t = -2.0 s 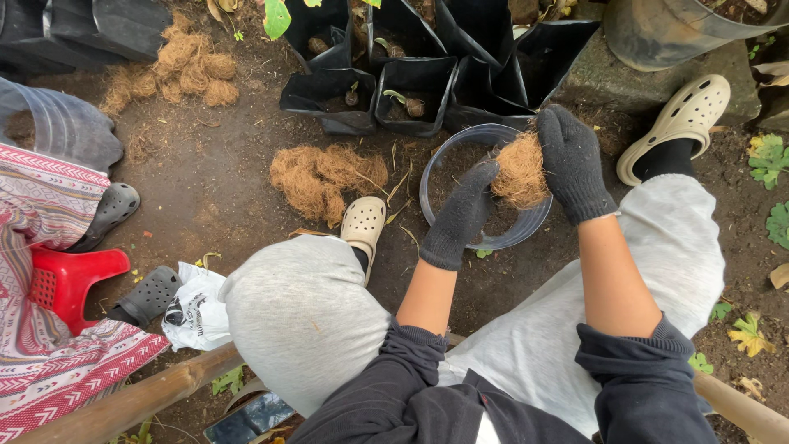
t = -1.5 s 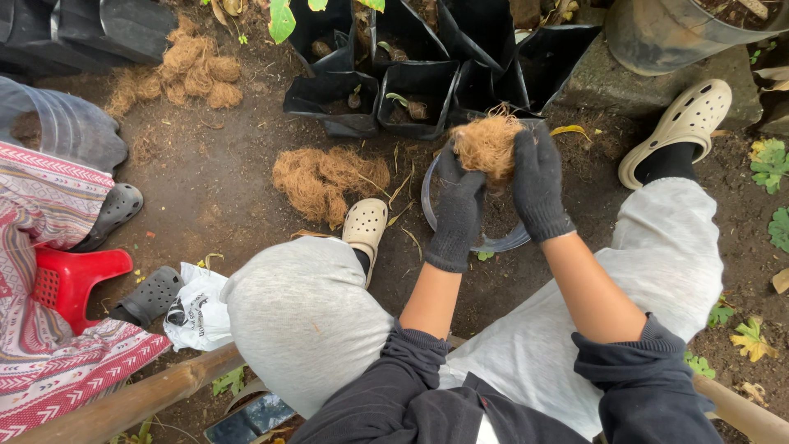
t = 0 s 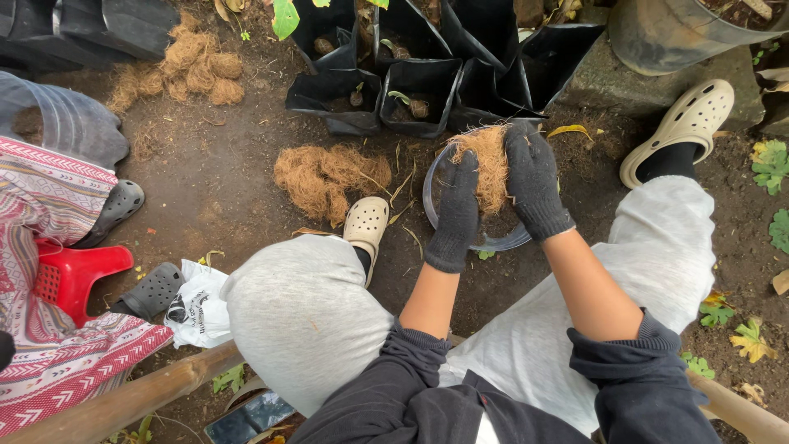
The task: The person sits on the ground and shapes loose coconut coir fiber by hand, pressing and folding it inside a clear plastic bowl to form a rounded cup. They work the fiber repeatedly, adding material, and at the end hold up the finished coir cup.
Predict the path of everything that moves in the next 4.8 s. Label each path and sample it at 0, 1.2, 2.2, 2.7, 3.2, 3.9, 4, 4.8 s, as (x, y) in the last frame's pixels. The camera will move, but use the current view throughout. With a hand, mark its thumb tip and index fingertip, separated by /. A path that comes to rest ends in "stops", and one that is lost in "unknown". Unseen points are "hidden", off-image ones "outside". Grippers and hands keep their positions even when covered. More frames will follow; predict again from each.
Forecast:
brown coconut coir fiber cup: (486, 163) (489, 143) (449, 154) (452, 152) (446, 159) (449, 161) (449, 162) (454, 155)
left hand: (466, 162)/(475, 145) (489, 175)/(484, 144) (439, 155)/(448, 135) (432, 161)/(449, 143) (425, 158)/(446, 143) (419, 156)/(446, 145) (418, 153)/(445, 142) (434, 147)/(451, 129)
right hand: (511, 131)/(503, 144) (526, 162)/(524, 151) (471, 198)/(466, 177) (462, 194)/(457, 175) (465, 191)/(454, 176) (450, 200)/(448, 182) (449, 203)/(447, 182) (461, 186)/(449, 171)

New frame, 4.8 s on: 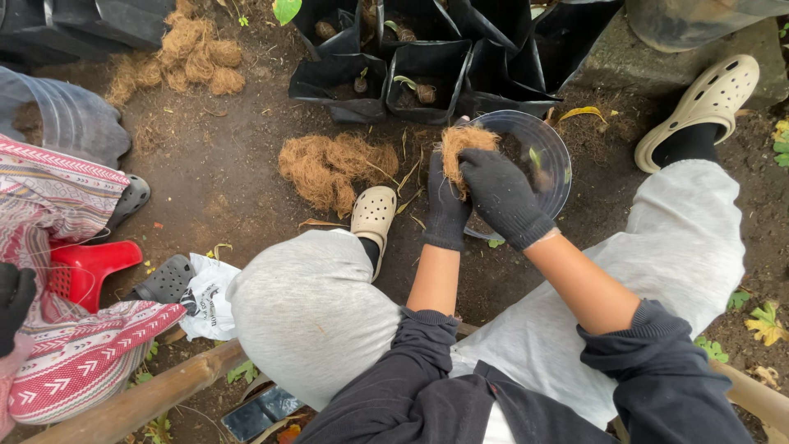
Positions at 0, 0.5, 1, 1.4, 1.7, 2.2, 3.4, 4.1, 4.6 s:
brown coconut coir fiber cup: (465, 148) (450, 154) (452, 157) (454, 161) (457, 174) (460, 182) (468, 159) (472, 157) (466, 163)
left hand: (444, 140)/(461, 121) (459, 143)/(459, 127) (462, 152)/(457, 131) (481, 161)/(462, 130) (440, 137)/(467, 113) (455, 136)/(476, 113) (483, 147)/(476, 120) (469, 138)/(475, 121) (455, 137)/(468, 117)
right hand: (473, 180)/(460, 165) (480, 167)/(465, 151) (473, 175)/(457, 165) (482, 150)/(472, 128) (474, 153)/(468, 137) (468, 164)/(468, 154) (465, 170)/(460, 159) (467, 179)/(461, 161) (488, 176)/(475, 164)

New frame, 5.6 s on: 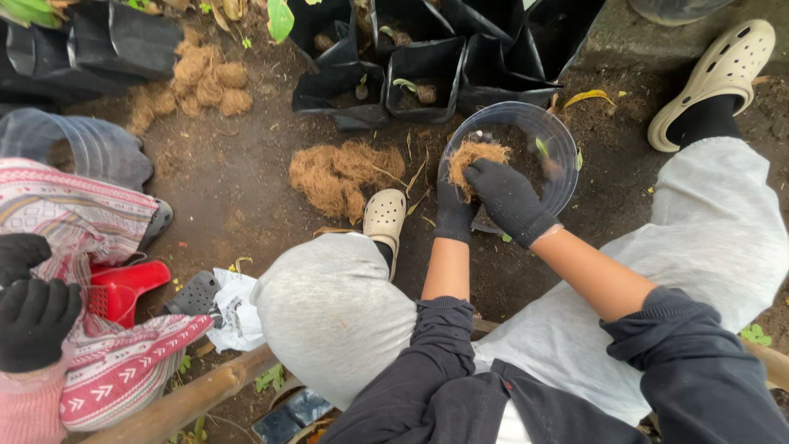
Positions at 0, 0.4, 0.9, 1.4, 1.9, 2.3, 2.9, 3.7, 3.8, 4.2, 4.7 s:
brown coconut coir fiber cup: (472, 162) (507, 150) (507, 165) (578, 169) (576, 168) (500, 165) (464, 151) (465, 143) stops
left hand: (468, 143)/(474, 123) (476, 137)/(499, 119) (521, 157)/(517, 127) (527, 155)/(549, 140) (549, 183)/(547, 153) (533, 154)/(518, 120) (434, 128)/(459, 120) (440, 125)/(470, 110) (430, 125)/(462, 104) (461, 127)/(474, 111) (428, 127)/(452, 106)
right hand: (480, 185)/(467, 172) (473, 162)/(481, 172) (532, 125)/(529, 145) (509, 133)/(508, 137) (499, 132)/(500, 135) (526, 114)/(515, 115) (539, 110)/(552, 151) (475, 121)/(497, 144) (482, 113)/(506, 139) (492, 115)/(502, 142) (492, 158)/(499, 161)

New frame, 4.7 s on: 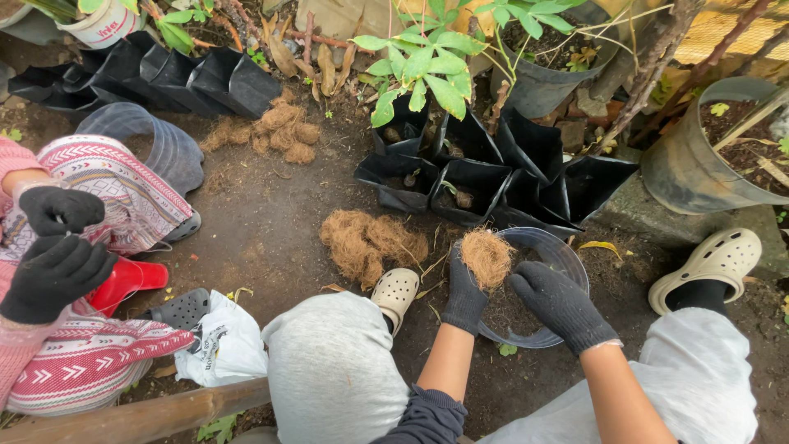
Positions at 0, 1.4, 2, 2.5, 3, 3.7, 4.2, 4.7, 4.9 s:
brown coconut coir fiber cup: (486, 258) (482, 281) (486, 297) (499, 305) (514, 298) (484, 294) (499, 263) (502, 278) (500, 277)
left hand: (462, 235)/(486, 225) (471, 247)/(498, 245) (484, 265)/(503, 275) (497, 261)/(524, 265) (498, 260)/(527, 261) (486, 261)/(515, 260) (480, 247)/(504, 235) (481, 254)/(508, 242) (477, 259)/(502, 246)
right hand: (514, 279)/(518, 283) (532, 274)/(535, 250) (522, 295)/(530, 288) (560, 297)/(573, 296) (577, 277)/(584, 274) (556, 300)/(568, 274) (570, 275)/(573, 266) (512, 303)/(503, 294) (557, 294)/(550, 283)

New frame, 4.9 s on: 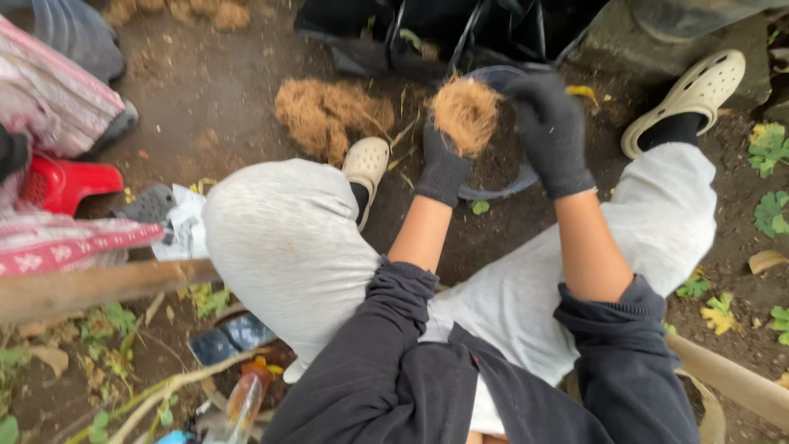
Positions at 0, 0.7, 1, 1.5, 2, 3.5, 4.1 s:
brown coconut coir fiber cup: (465, 113) (503, 41) (491, 73) (513, 4) (491, 28) (505, 53) (483, 28)
left hand: (440, 95)/(466, 78) outside (476, 32)/(498, 31) (488, 20)/outside (488, 39)/(485, 14) (499, 64)/(500, 30) (472, 29)/(468, 10)
right hand: (518, 106)/(510, 94) (574, 42)/outside (524, 52)/(524, 37) (529, 35)/(552, 8) (519, 47)/(549, 5) (513, 47)/(532, 8) (517, 47)/(521, 21)

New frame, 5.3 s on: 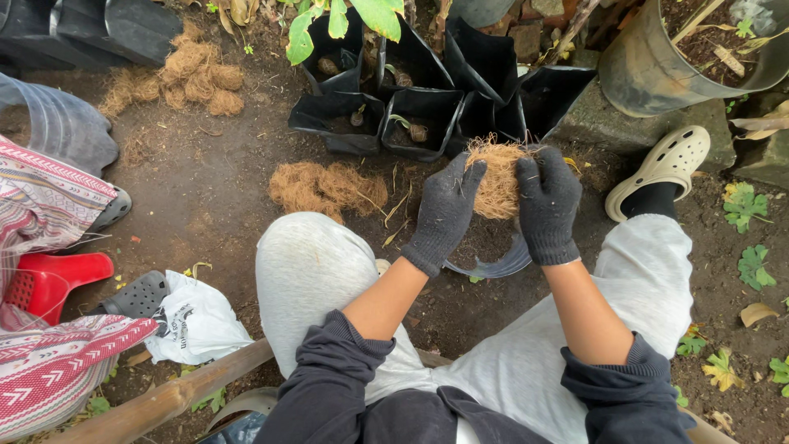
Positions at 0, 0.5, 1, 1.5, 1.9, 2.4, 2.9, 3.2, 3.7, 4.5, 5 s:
brown coconut coir fiber cup: (496, 179) (508, 194) (484, 131) (510, 137) (502, 149) (504, 174) (508, 194) (513, 190) (510, 189) (548, 145) (482, 164)
left hand: (485, 166)/(484, 159) (498, 171)/(490, 133) (460, 142)/(460, 131) (492, 144)/(493, 134) (477, 147)/(479, 153) (493, 145)/(491, 125) (503, 161)/(505, 148) (507, 158)/(506, 141) (501, 160)/(500, 147) (482, 166)/(497, 140) (448, 156)/(473, 143)
right hand: (521, 161)/(527, 163) (527, 168)/(531, 159) (556, 145)/(538, 136) (554, 136)/(539, 138) (535, 138)/(534, 145) (523, 153)/(527, 148) (518, 177)/(528, 159) (522, 175)/(532, 161) (522, 172)/(529, 157) (580, 134)/(566, 131) (521, 168)/(513, 159)

